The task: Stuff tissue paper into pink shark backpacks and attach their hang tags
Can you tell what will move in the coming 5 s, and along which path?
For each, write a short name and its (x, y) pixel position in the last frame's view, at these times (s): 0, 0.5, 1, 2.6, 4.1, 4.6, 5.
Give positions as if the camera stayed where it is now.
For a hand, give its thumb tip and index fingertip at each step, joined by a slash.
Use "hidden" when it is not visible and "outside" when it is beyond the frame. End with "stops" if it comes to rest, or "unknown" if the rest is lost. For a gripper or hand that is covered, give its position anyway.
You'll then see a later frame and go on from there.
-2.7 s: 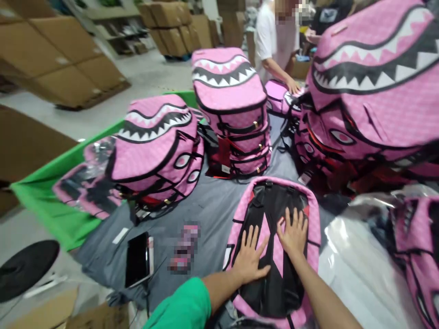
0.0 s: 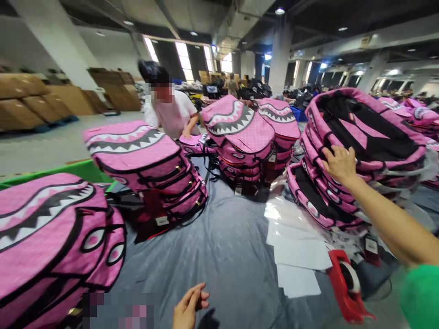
pink shark backpack: (360, 130) (365, 140) stops
pink shark backpack: (132, 152) (132, 152) (129, 159) (217, 286) (213, 269) stops
white tissue paper sheet: (298, 279) hidden hidden hidden (296, 270) (340, 291) (315, 299)
right hand: (320, 159)/(322, 150) (187, 178)/(190, 178) (160, 163)/(169, 167) (224, 255)/(224, 247) (295, 256)/(297, 262) (362, 263)/(357, 264) outside/(279, 312)

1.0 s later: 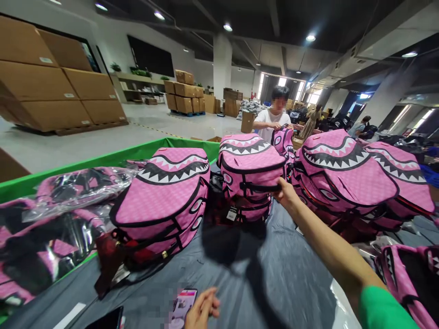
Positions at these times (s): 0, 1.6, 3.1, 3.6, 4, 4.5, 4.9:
pink shark backpack: (251, 163) outside outside stops
right hand: (274, 177)/(278, 185) outside outside unknown

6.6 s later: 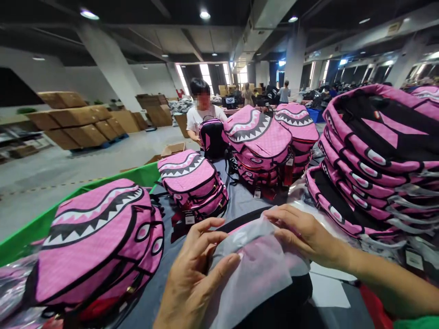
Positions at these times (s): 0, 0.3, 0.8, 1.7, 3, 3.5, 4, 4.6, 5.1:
white tissue paper sheet: (254, 270) (264, 290) outside (247, 236) outside outside outside outside outside
left hand: (236, 250)/(229, 245) (229, 286)/(224, 269) unknown
right hand: (277, 236)/(263, 222) (273, 276)/(264, 252) outside/(301, 324) (269, 245)/(272, 231) outside/(293, 316) outside outside outside outside

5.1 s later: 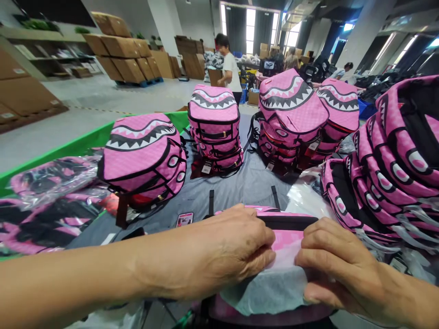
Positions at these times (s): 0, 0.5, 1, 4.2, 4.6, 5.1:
white tissue paper sheet: (274, 285) (268, 278) (275, 270) (284, 245) (254, 246) (260, 234)
left hand: (276, 251)/(257, 266) (275, 234)/(258, 255) (276, 238)/(266, 250) (227, 256)/(233, 259) (229, 263)/(224, 232) (213, 271)/(229, 250)
right hand: (308, 301)/(299, 271) (304, 269)/(298, 268) (307, 271)/(299, 269) (350, 261)/(342, 250) (283, 262)/(267, 228) (301, 230)/(280, 211)

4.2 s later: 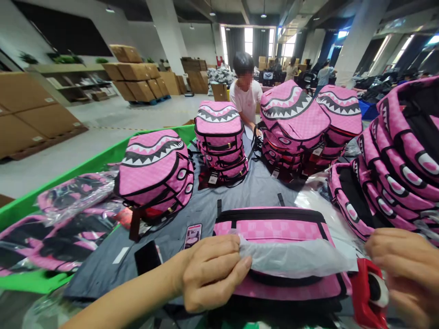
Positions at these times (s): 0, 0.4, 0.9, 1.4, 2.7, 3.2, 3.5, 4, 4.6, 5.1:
pink shark backpack: (280, 270) (280, 270) (280, 270) (267, 258) hidden hidden hidden (268, 237) (263, 233) (266, 234)
white tissue paper sheet: (295, 257) (265, 258) (270, 246) (270, 243) hidden hidden hidden (288, 201) (285, 197) (280, 189)
piece of clear tape: hidden hidden hidden hidden (385, 328) outside (369, 302) (315, 186) hidden hidden
left hand: (240, 269)/(246, 271) (242, 277)/(236, 245) (228, 284)/(241, 262) (323, 187)/(316, 250) unknown
right hand: (364, 272)/(355, 261) (295, 275)/(277, 239) (311, 241)/(288, 224) (305, 233)/(290, 217) (395, 326)/outside outside (343, 277)/(340, 293) (316, 181)/(310, 191) (307, 194)/(301, 195) (287, 182)/(297, 195)

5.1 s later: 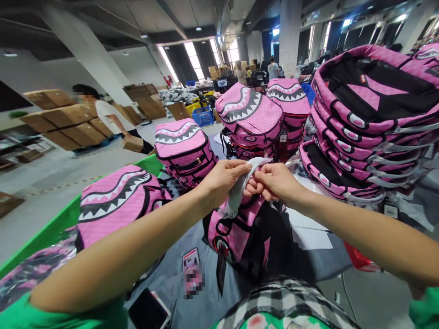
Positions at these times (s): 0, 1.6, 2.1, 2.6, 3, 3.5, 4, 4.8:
pink shark backpack: (247, 228) hidden hidden (215, 188) stops
white tissue paper sheet: (241, 183) hidden hidden (197, 163) stops
white tissue paper sheet: hidden hidden (309, 237) (306, 237) (305, 236) (294, 229) (264, 228) (228, 206)

